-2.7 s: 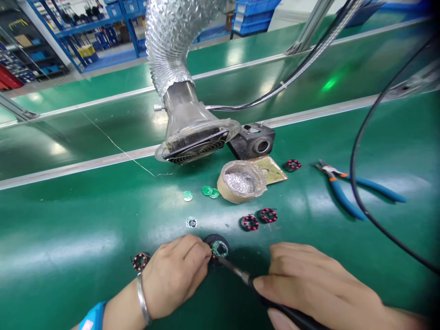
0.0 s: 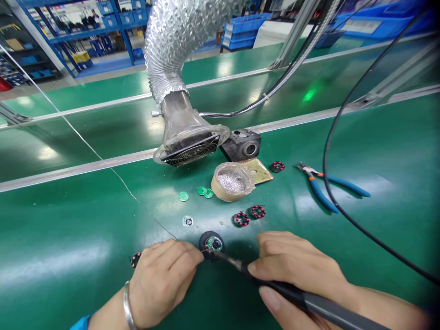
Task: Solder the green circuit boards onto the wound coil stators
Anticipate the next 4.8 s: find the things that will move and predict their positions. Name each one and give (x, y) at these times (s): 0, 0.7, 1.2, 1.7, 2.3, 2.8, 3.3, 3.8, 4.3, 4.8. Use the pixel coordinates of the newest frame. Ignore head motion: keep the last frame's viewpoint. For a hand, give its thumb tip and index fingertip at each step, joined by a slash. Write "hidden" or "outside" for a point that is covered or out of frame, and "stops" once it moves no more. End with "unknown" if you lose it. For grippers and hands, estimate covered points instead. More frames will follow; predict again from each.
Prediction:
soldering iron: (292, 293) (300, 293) (290, 292) (286, 291) (262, 261) (240, 256) (243, 261) (244, 272) (286, 270) (283, 268)
thin solder wire: (112, 169) (113, 159) stops
left hand: (192, 258)/(202, 258) (199, 251)/(206, 251) (200, 252)/(206, 250) (201, 252)/(206, 249) (200, 253)/(205, 250) (206, 253)/(211, 256) (205, 249)/(206, 256) (203, 250)/(200, 255) (202, 252)/(203, 258) (199, 253)/(203, 258)
right hand: (269, 284)/(249, 281) (273, 282)/(260, 281) (271, 287)/(256, 284) (271, 285)/(254, 284) (239, 244)/(224, 236) (223, 243)/(208, 241) (224, 248)/(207, 242) (228, 259)/(208, 254) (264, 267)/(239, 246) (267, 266)/(249, 253)

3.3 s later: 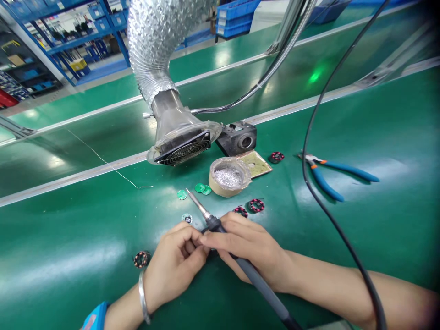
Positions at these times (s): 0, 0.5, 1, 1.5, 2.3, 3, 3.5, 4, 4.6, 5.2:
soldering iron: (237, 257) (238, 267) (274, 264) (271, 263) (256, 256) (246, 252) (243, 261) (241, 261) (267, 264) (272, 274)
round black holder base: (212, 246) (211, 243) (211, 240) (211, 240) (211, 240) (207, 245) (206, 236) stops
left hand: (203, 246)/(205, 253) (201, 248)/(199, 252) (201, 249)/(202, 255) (199, 251)/(202, 255) (199, 251)/(201, 257) (209, 250)/(213, 238) (202, 247)/(204, 254) stops
right hand: (219, 244)/(202, 240) (223, 255)/(202, 251) (255, 262)/(228, 243) (259, 261)/(238, 249) unknown

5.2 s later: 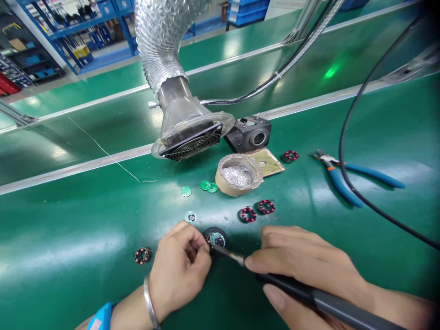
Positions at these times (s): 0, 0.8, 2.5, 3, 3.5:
soldering iron: (292, 287) (259, 263) (231, 232) (229, 230) (242, 242)
stator with green circuit board: (216, 241) (215, 241) hidden hidden (221, 290)
right hand: (273, 279)/(248, 275) (233, 246)/(218, 238) (226, 246)/(209, 229) (226, 241)/(207, 229) (234, 247)/(212, 234)

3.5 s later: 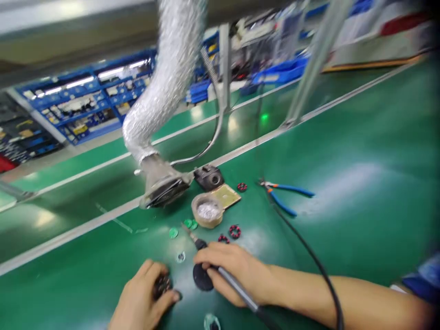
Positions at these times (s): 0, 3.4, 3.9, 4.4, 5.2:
soldering iron: (221, 270) hidden hidden (221, 283) (228, 265)
copper wound coil stator: hidden hidden hidden (202, 294) (203, 276)
right hand: (217, 277)/(197, 268) (341, 158)/(320, 174) unknown

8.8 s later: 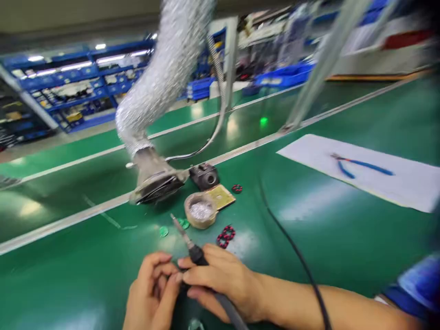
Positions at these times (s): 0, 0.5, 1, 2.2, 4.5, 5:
soldering iron: (214, 286) (214, 276) (213, 278) (211, 295) hidden hidden
round green circuit board: hidden (188, 272) (189, 280) (186, 275) (191, 279) (191, 279)
round black holder base: hidden (188, 282) (188, 282) (185, 274) (191, 278) (191, 278)
right hand: (193, 289)/(183, 281) (198, 276)/(187, 267) (200, 279)/(184, 270) (201, 286)/(179, 283) unknown

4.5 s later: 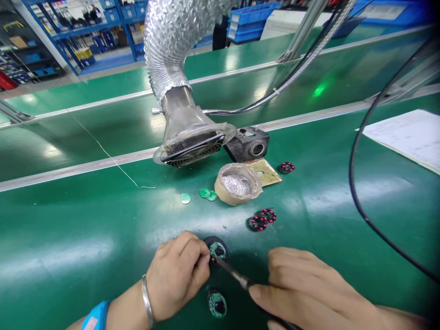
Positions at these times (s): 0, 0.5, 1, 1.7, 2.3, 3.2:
soldering iron: hidden hidden hidden (244, 264) (251, 274) (288, 284)
round black holder base: (216, 249) (216, 249) (216, 249) (212, 258) (213, 255) (215, 252)
left hand: (202, 254)/(207, 256) (203, 255)/(207, 257) (201, 254)/(206, 258) (203, 262)/(209, 262) (209, 257)/(204, 263) (210, 260)/(203, 262)

